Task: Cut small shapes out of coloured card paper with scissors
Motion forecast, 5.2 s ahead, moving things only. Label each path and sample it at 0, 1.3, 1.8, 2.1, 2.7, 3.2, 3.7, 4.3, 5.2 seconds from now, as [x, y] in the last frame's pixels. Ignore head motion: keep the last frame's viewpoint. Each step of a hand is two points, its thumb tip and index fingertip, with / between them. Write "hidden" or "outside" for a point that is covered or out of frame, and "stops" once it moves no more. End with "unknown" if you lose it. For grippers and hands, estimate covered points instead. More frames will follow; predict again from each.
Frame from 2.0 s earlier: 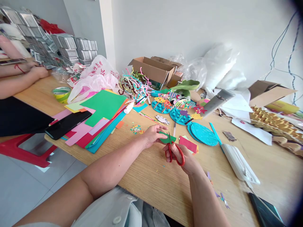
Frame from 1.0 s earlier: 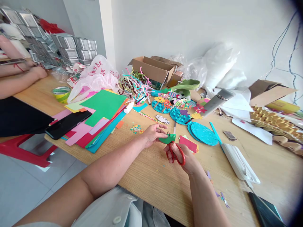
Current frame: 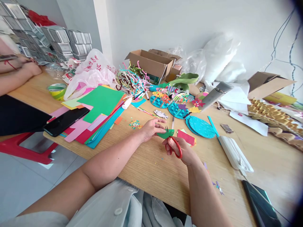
right hand: [167, 138]/[163, 145] [167, 140]/[164, 146] [168, 139]/[165, 146] [168, 139]/[166, 147] [167, 139]/[167, 147] [167, 138]/[167, 147] [166, 139]/[166, 147] [165, 142]/[169, 149] [166, 140]/[166, 147]

